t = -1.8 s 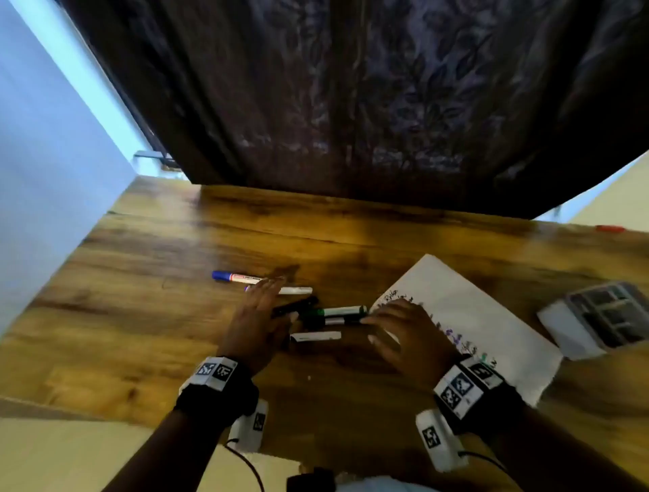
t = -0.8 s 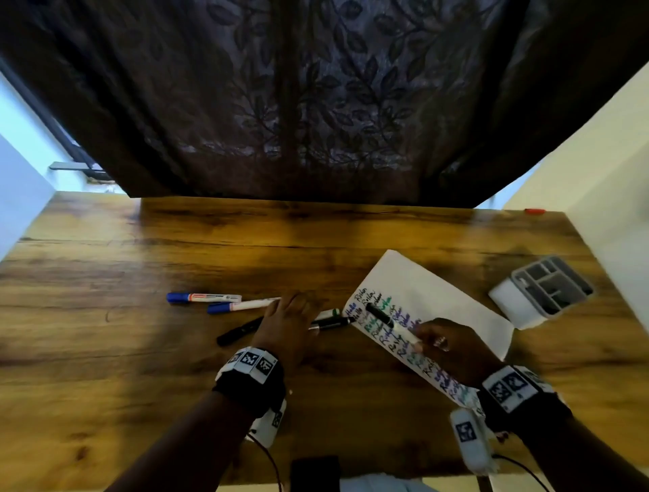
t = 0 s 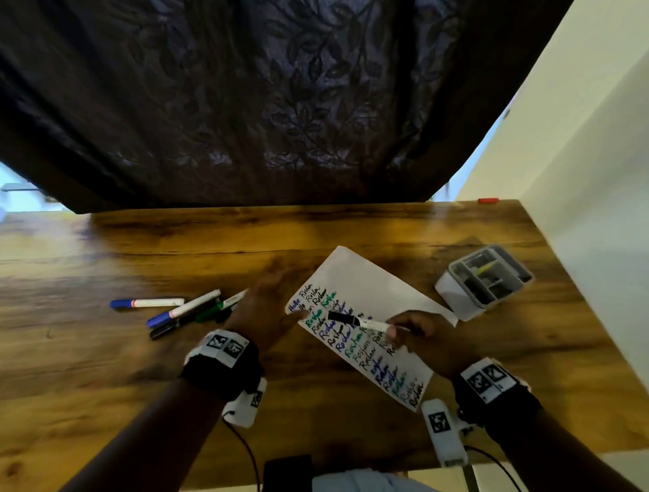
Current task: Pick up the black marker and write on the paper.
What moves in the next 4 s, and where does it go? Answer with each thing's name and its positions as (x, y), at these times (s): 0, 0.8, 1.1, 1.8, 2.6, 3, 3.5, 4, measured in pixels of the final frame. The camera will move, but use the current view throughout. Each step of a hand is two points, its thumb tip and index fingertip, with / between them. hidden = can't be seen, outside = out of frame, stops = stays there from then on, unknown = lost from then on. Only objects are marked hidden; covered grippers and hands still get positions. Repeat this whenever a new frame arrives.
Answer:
white marker with black cap: (365, 324) (484, 261) (478, 269) (407, 338) (392, 339) (399, 341) stops
sheet of paper with handwriting: (367, 320) (367, 320) (367, 320) (364, 315) (350, 310) stops
left hand: (309, 311)/(309, 267) (434, 276)/(428, 266) (421, 277)/(415, 282) (348, 338)/(337, 310) (337, 342)/(314, 311) (338, 344)/(312, 301) stops
right hand: (387, 329)/(387, 332) (465, 236)/(443, 266) (456, 245)/(445, 289) (390, 360)/(381, 327) (376, 340)/(375, 331) (381, 342)/(383, 337) (386, 327)/(388, 334) (384, 339)/(390, 337)

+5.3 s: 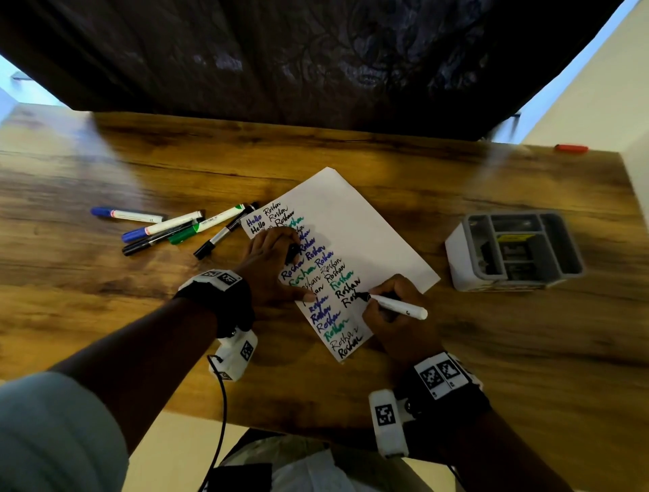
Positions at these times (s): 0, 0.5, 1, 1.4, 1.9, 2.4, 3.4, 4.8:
white marker with black cap: (393, 305) (394, 304) (397, 304) (402, 297) (412, 280) (397, 199) (443, 205) (552, 209)
left hand: (314, 295)/(299, 241) (315, 295)/(299, 240) (315, 295)/(300, 240) (315, 298)/(299, 242) (314, 262)/(296, 246) (317, 210)/(313, 221) (393, 225)/(390, 222) (456, 244)/(457, 206)
right hand: (372, 298)/(378, 298) (375, 296)/(382, 298) (377, 296)/(385, 298) (383, 286)/(388, 288) (387, 277)/(396, 273) (371, 192)/(365, 189) (422, 193)/(410, 199) (547, 216)/(566, 222)

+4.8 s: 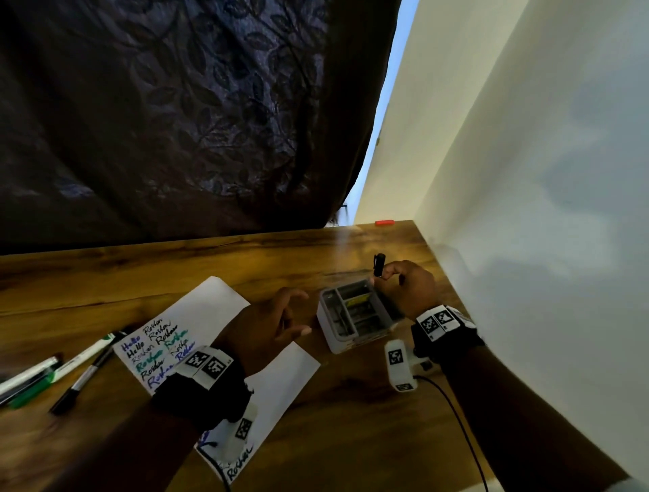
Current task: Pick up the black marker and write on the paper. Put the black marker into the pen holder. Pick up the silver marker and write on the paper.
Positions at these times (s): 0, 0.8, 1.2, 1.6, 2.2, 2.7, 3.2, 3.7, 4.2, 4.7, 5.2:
silver and black marker: (86, 376) (86, 376) (89, 371) (92, 365) (133, 328) (239, 347) (294, 358) (280, 364) (276, 384) (273, 386) (272, 390)
left hand: (311, 323)/(306, 292) (281, 334)/(278, 304) (122, 368)/(123, 349) (85, 391)/(74, 360) (102, 356)/(119, 348) (213, 364)/(213, 368) (219, 384)/(207, 373) (223, 398)/(205, 363) stops
right hand: (372, 280)/(383, 282) (366, 267)/(372, 253) (197, 316)/(195, 310) (145, 338)/(145, 337) (143, 335)/(153, 315) (234, 315)/(215, 340) (282, 344)/(268, 349) (265, 368)/(259, 360) (256, 390)/(256, 374) (252, 397)/(254, 381) (251, 402)/(254, 388)

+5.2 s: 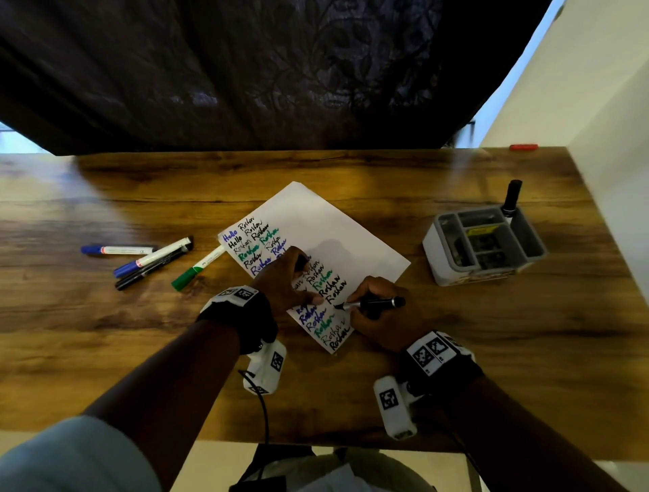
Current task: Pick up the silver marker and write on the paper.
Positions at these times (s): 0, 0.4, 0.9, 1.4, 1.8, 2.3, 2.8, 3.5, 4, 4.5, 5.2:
silver and black marker: (371, 304) (372, 301) (373, 300) (375, 299) (375, 297) (380, 295) (381, 295) (387, 289) (388, 274) (398, 244) (412, 246)
left hand: (322, 299)/(306, 264) (324, 297)/(306, 263) (323, 298)/(307, 264) (322, 299)/(305, 265) (323, 298)/(305, 265) (323, 298)/(306, 266) (324, 299)/(307, 265) (323, 298)/(306, 265) (310, 261)/(306, 262) (340, 262)/(346, 261) (373, 259)/(376, 263)
right hand: (350, 311)/(354, 298) (354, 306)/(355, 289) (353, 308)/(357, 296) (356, 304)/(360, 292) (357, 301)/(359, 291) (359, 300)/(365, 291) (361, 300)/(366, 289) (365, 288)/(371, 282) (368, 278)/(371, 274) (384, 245)/(374, 240) (396, 241)/(384, 246)

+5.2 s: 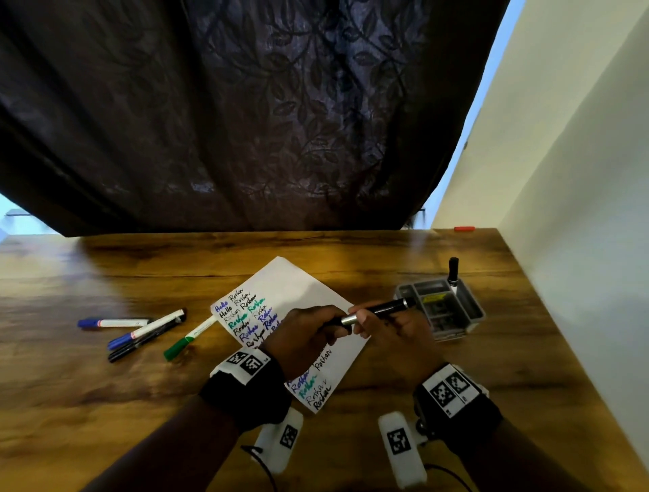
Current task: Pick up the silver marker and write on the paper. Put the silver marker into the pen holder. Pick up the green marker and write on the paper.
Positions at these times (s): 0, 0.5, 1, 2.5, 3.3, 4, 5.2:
silver and black marker: (373, 312) (382, 333) (461, 323) hidden (458, 282) stops
white marker with green cap: (192, 337) (192, 337) (192, 337) (192, 337) (195, 330) (212, 310) (362, 316)
left hand: (344, 324)/(348, 327) (371, 336)/(369, 339) (427, 321)/(431, 281) (325, 313)/(326, 298) (185, 346)/(179, 324) (197, 328)/(194, 319) (333, 320)/(334, 314)
right hand: (362, 309)/(352, 313) (386, 336)/(384, 324) (446, 323)/(448, 328) (416, 275)/(415, 270) (253, 341)/(250, 326) (232, 329)/(240, 304) (354, 285)/(331, 314)

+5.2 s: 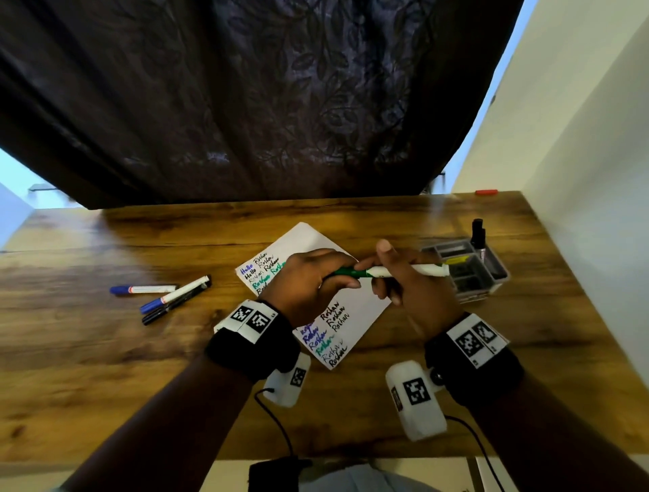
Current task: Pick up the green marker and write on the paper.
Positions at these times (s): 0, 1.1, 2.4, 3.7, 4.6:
white marker with green cap: (390, 272) (374, 317) (376, 322) (376, 322) (381, 321)
left hand: (360, 277)/(360, 273) (334, 322)/(313, 294) stops
right hand: (383, 242)/(359, 271) (357, 324)/(360, 315) (359, 330)/(364, 323) stops

